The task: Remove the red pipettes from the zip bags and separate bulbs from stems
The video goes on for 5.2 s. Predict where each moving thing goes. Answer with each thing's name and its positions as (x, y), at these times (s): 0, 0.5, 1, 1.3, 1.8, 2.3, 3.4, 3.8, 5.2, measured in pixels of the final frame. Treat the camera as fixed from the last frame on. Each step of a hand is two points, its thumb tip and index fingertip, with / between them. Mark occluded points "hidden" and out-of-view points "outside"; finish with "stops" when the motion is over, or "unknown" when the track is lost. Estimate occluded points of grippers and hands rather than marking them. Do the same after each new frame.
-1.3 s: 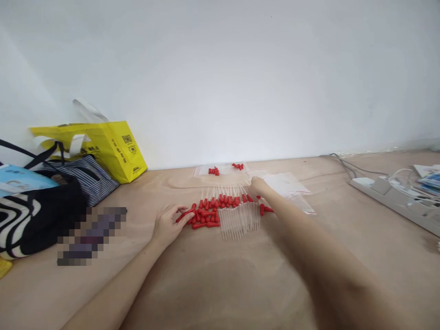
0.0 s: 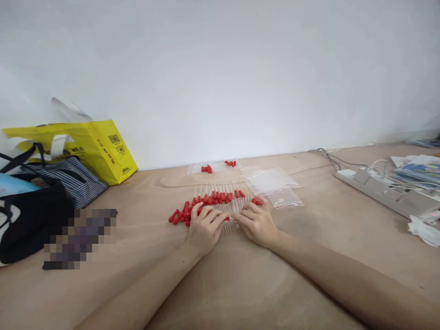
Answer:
red rubber bulb: (226, 218) (226, 223) (203, 214) (191, 209) (175, 201) (166, 207) (170, 204) stops
clear pipette stem: (235, 216) (234, 222) (247, 211) (250, 208) hidden hidden hidden hidden hidden
red rubber bulb: (242, 193) (242, 193) (242, 193) (242, 193) (242, 193) (241, 194) (228, 213) (219, 215) hidden
clear pipette stem: (236, 186) (236, 186) (236, 186) (236, 186) (236, 186) (237, 187) (243, 209) (234, 212) (248, 208)
left hand: (226, 219)/(229, 216) (223, 221)/(229, 221) (204, 214)/(210, 214) (194, 206)/(194, 201) (181, 202)/(179, 201) (175, 203)/(173, 206) (224, 220)/(226, 209) (220, 217)/(224, 215) (195, 208)/(195, 204)
right hand: (238, 219)/(231, 218) (239, 220)/(236, 221) (250, 212)/(246, 213) (254, 206)/(242, 200) (240, 210)/(235, 213) (244, 191)/(244, 192) (241, 209)/(238, 210) (239, 214)/(237, 208) (248, 202)/(246, 204)

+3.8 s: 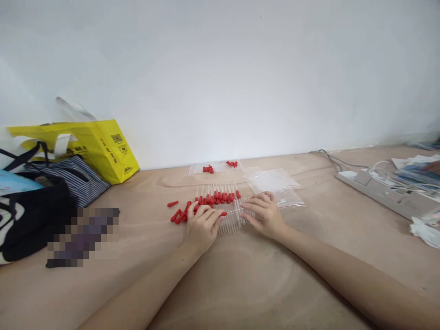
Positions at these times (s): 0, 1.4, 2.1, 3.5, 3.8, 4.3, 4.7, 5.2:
clear pipette stem: (237, 211) (250, 208) hidden hidden hidden hidden hidden hidden
red rubber bulb: (238, 194) (238, 194) (238, 194) hidden (238, 204) (224, 213) (227, 217) (227, 223)
clear pipette stem: (234, 186) (234, 186) (234, 186) hidden (250, 195) (238, 211) (235, 216) (234, 222)
left hand: (223, 216)/(226, 214) (198, 207)/(197, 203) (174, 198)/(174, 198) (177, 196)/(177, 198) (192, 198)/(194, 196) (222, 215)/(225, 213) (225, 218)/(228, 213) (222, 223)/(225, 224)
right hand: (241, 214)/(239, 208) (250, 202)/(247, 203) (244, 200)/(241, 197) unknown

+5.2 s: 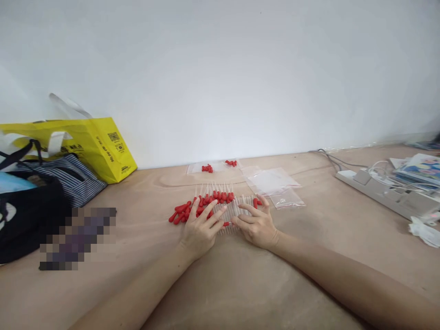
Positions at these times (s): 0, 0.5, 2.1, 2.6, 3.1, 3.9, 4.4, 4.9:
clear pipette stem: (233, 223) (233, 226) (251, 204) (252, 209) hidden hidden hidden hidden
red rubber bulb: (231, 196) (231, 196) (231, 196) (231, 196) (231, 195) (225, 217) (227, 219) (229, 225)
clear pipette stem: hidden hidden (228, 187) (228, 187) (228, 187) (239, 213) (235, 218) (235, 223)
left hand: (221, 223)/(224, 224) (219, 226)/(227, 225) (170, 210)/(165, 218) (164, 202)/(160, 210) (166, 205)/(163, 208) (223, 217)/(224, 216) (225, 220)/(228, 217) (223, 223)/(228, 224)
right hand: (237, 220)/(231, 223) (236, 222)/(234, 224) (246, 199)/(247, 194) (236, 192)/(238, 194) (228, 188)/(230, 188) (241, 209)/(243, 211) (237, 218)/(231, 216) (239, 220)/(235, 222)

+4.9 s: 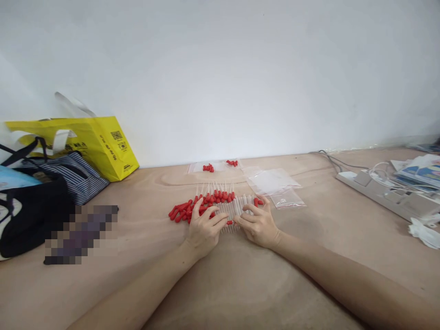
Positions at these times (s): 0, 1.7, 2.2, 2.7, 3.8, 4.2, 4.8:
red rubber bulb: (230, 223) (161, 211) hidden hidden hidden hidden hidden
red rubber bulb: (232, 195) (232, 195) (232, 195) hidden (230, 222) (230, 223) (203, 220)
clear pipette stem: hidden hidden (231, 186) hidden (236, 222) (236, 224) (242, 213)
left hand: (224, 221)/(229, 222) (170, 207)/(166, 213) (163, 203)/(162, 208) (168, 202)/(167, 203) (226, 222)/(230, 222) (223, 222)/(231, 224) (205, 223)/(203, 218)

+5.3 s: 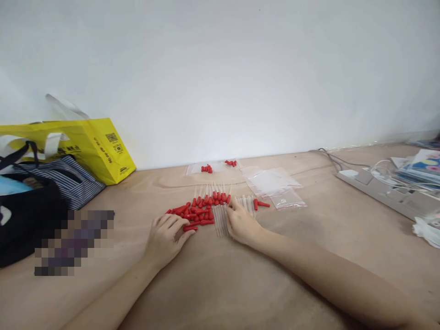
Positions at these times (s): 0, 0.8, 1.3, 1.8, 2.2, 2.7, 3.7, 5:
red rubber bulb: (228, 198) (230, 198) (229, 220) (230, 230) (230, 232) (230, 235) (171, 225) (173, 232)
clear pipette stem: (229, 189) (236, 190) (243, 217) (238, 229) (238, 232) (237, 235) (235, 197) hidden
left hand: (193, 229)/(188, 227) (191, 230)/(188, 224) (219, 229)/(222, 216) (229, 229)/(232, 224) (228, 232)/(230, 230) (225, 233)/(230, 233) (176, 228)/(171, 222) (173, 232)/(170, 235)
right hand: (230, 217)/(226, 218) (236, 195)/(233, 193) (246, 214)/(241, 215) (240, 227)/(234, 225) (243, 229)/(237, 230) (239, 231)/(237, 231) (234, 197)/(233, 195) (228, 187)/(232, 193)

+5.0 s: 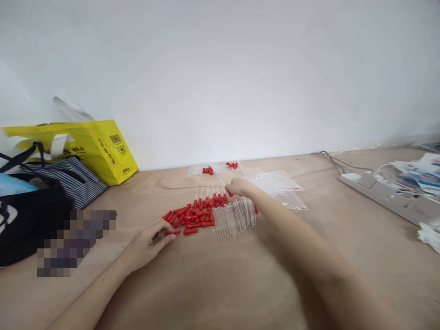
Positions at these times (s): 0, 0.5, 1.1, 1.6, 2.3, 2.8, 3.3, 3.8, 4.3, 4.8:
red rubber bulb: (230, 193) (260, 208) (227, 223) (230, 226) (218, 230) (171, 213) (161, 215) hidden hidden hidden
clear pipette stem: (225, 185) (253, 194) (241, 218) (239, 225) (246, 227) (263, 208) (253, 205) (250, 207) hidden hidden
left hand: (174, 234)/(171, 236) (188, 206)/(185, 206) (224, 224)/(228, 220) (227, 227)/(230, 222) (210, 230)/(220, 230) (180, 210)/(178, 207) (168, 212)/(166, 215) (181, 229)/(180, 224) (185, 230)/(180, 226) (193, 228)/(189, 217)
right hand: (229, 189)/(232, 195) (254, 202)/(253, 201) (247, 213)/(247, 214) (241, 226)/(233, 224) (249, 228)/(244, 228) (257, 198)/(256, 200) (247, 201)/(250, 196) (247, 196)/(248, 194) (227, 196)/(228, 195) (222, 186)/(224, 187)

